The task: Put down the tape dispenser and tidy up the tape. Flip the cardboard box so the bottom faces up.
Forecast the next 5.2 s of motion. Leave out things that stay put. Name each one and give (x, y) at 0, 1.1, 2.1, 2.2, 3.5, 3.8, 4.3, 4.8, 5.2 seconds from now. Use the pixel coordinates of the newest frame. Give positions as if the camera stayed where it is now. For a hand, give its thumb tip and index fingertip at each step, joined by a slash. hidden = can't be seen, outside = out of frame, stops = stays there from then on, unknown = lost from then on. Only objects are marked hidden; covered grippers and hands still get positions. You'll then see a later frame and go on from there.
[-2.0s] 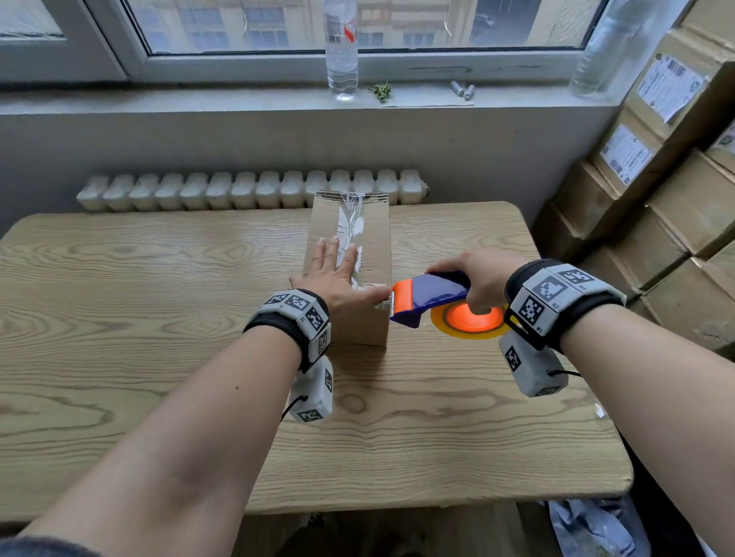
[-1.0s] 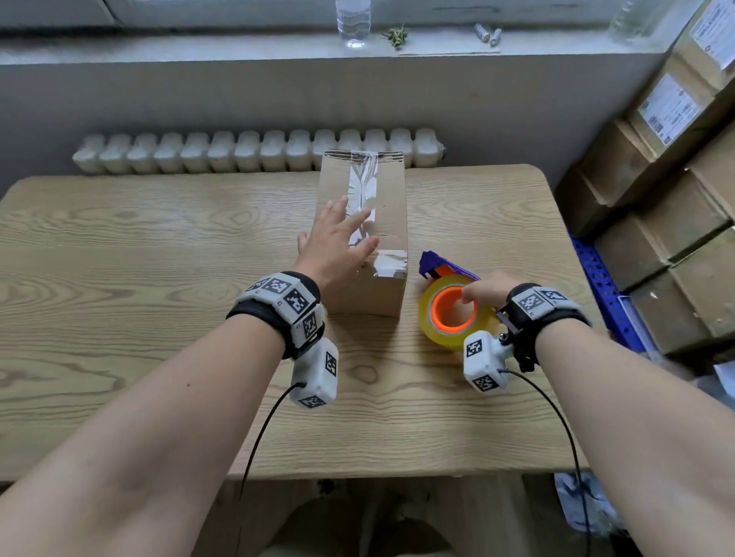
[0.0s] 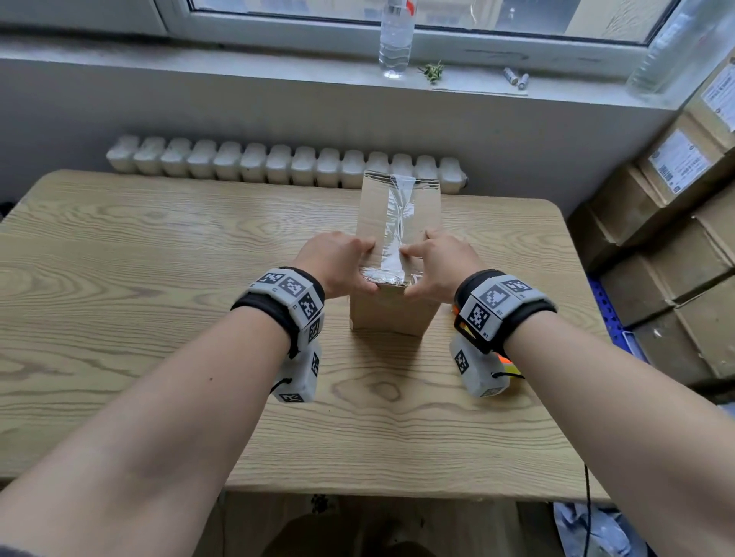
brown cardboard box: (396, 250) (400, 251) (378, 235) (381, 236) (336, 223) (342, 225) (358, 234) stops
blue and orange tape dispenser with tape roll: (496, 356) (496, 356) (496, 356) (496, 356) (496, 356) (496, 356) (496, 356) (496, 356) (497, 333)
left hand: (379, 285)/(371, 246) (359, 286)/(376, 239) (354, 232)/(334, 216) (385, 244)/(356, 203) (321, 241)/(324, 192) (287, 216)/(258, 179) (354, 229)/(332, 186) (464, 249)/(468, 231) (474, 276)/(450, 282)
right hand: (401, 292)/(402, 247) (448, 304)/(412, 255) (425, 240)/(426, 212) (419, 236)/(422, 207) (380, 214)/(390, 170) (377, 238)/(409, 224) (404, 223)/(419, 240) (517, 272)/(512, 260) (509, 332)/(505, 306)

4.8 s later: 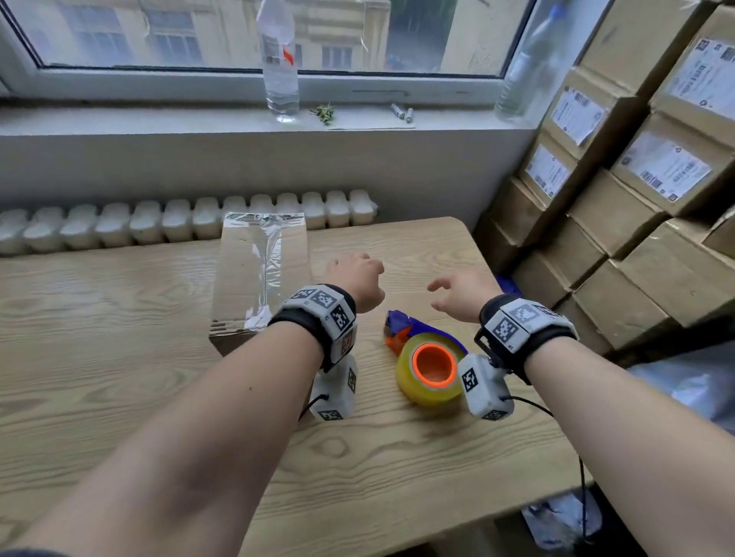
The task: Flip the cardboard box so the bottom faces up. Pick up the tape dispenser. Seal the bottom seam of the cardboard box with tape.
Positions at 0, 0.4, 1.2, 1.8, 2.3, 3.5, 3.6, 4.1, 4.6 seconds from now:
blue and orange tape dispenser with tape roll: (427, 361) (430, 358) (443, 335) (457, 269) (408, 263) (315, 294) (319, 301) (302, 312) (295, 315)
left hand: (380, 287)/(382, 267) (398, 307)/(378, 316) (393, 300)/(386, 318) (386, 218)/(387, 253) (332, 239)/(333, 242) (215, 286)/(211, 296) (205, 293)/(199, 306) (188, 316)/(187, 329) (191, 315)/(183, 334)
right hand: (433, 300)/(428, 287) (440, 356)/(432, 329) (444, 325)/(442, 307) (462, 272)/(460, 238) (417, 263)/(407, 221) (334, 294)/(275, 241) (341, 298)/(281, 248) (308, 312)/(253, 276) (299, 312)/(244, 281)

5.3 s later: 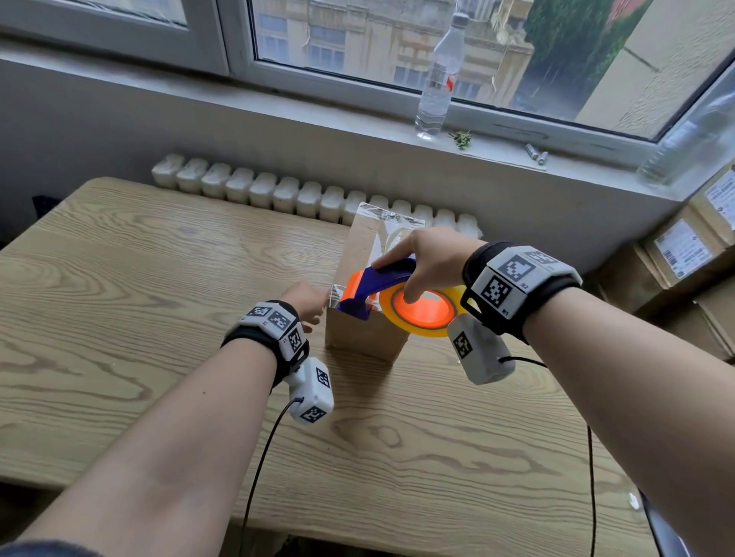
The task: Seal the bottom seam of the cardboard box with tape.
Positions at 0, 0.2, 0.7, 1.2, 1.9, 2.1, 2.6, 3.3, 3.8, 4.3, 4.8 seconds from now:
blue and orange tape dispenser with tape roll: (411, 299) (410, 299) (413, 296) (423, 298) (472, 310) (469, 313) (468, 312) (476, 319) (509, 328) stops
left hand: (328, 290)/(326, 310) (331, 289)/(317, 310) (343, 287)/(334, 303) (354, 283)/(339, 304) (351, 285)/(335, 303) (349, 287)/(323, 274) (391, 295)/(371, 255) (395, 296)/(371, 262) (399, 299)/(373, 261) (424, 297)/(411, 264) (423, 294)/(422, 267)
right hand: (407, 294)/(369, 265) (404, 295)/(368, 267) (402, 294)/(377, 255) (419, 294)/(383, 262) (480, 318)/(429, 276) (478, 319)/(426, 280) (481, 316)/(425, 279) (497, 331)/(440, 282) (533, 337)/(468, 291) (526, 335)/(471, 279) (528, 338)/(477, 291)

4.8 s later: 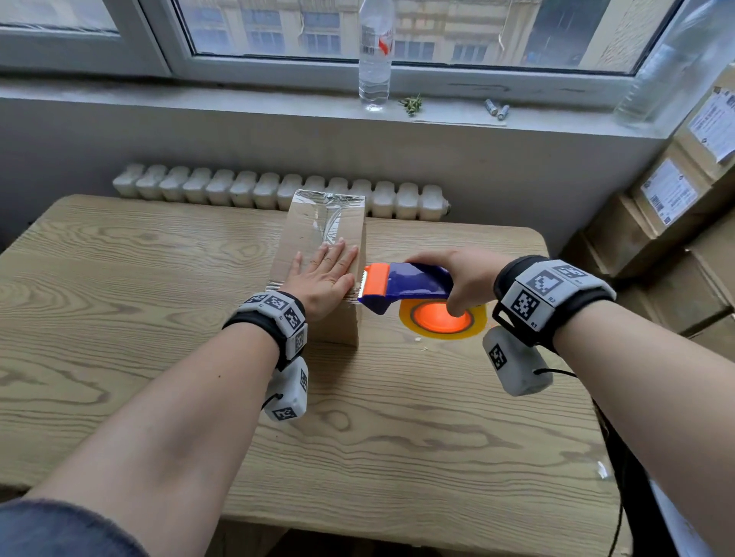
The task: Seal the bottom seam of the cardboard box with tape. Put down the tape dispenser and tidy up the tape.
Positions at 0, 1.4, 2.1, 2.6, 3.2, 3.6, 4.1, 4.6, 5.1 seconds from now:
blue and orange tape dispenser with tape roll: (428, 302) (427, 330) (429, 339) (439, 345) stops
left hand: (351, 274)/(354, 246) (366, 307)/(342, 244) (340, 255)/(336, 235) (311, 271)/(305, 238) (308, 297)/(302, 257) (304, 300)/(301, 259) (282, 301)/(303, 254) (248, 313)/(300, 258) (277, 308)/(303, 253)
right hand: (453, 308)/(403, 264) (441, 321)/(409, 314) (422, 327)/(439, 327) (357, 254)/(350, 234) (307, 299)/(327, 271) (299, 304)/(332, 289) (333, 302)/(334, 285) (368, 312)/(327, 269) (350, 311)/(328, 273)

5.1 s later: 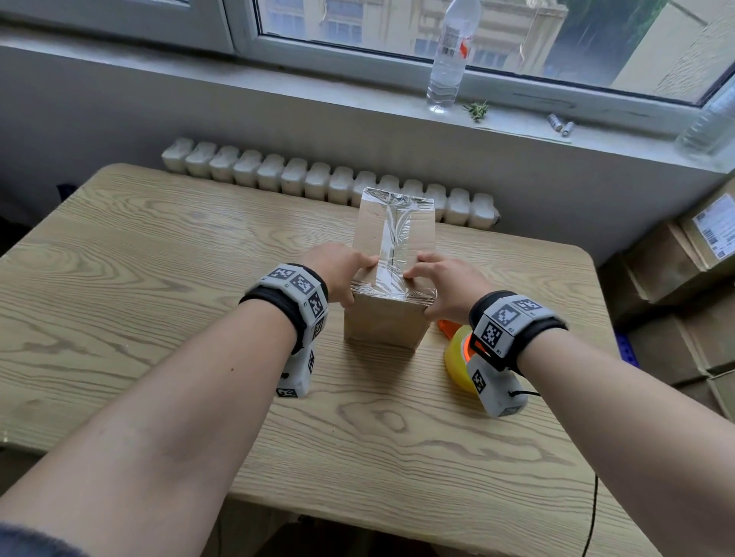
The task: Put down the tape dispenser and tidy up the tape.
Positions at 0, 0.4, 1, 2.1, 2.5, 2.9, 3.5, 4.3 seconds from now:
brown cardboard box: (392, 268) (392, 268) (398, 256) (371, 223) (364, 206) (362, 205) (349, 204) (339, 210)
left hand: (350, 304)/(376, 251) (363, 304)/(375, 253) (387, 266)/(374, 265) (354, 192)/(327, 150) (439, 239)/(446, 209) (425, 247)/(426, 235) (419, 229)/(419, 211) (328, 189)/(287, 148)
right hand: (426, 315)/(403, 274) (409, 308)/(404, 274) (463, 276)/(431, 240) (413, 226)/(423, 230) (435, 262)/(421, 255) (435, 277)/(424, 271) (423, 254)/(422, 246) (367, 209)/(400, 173)

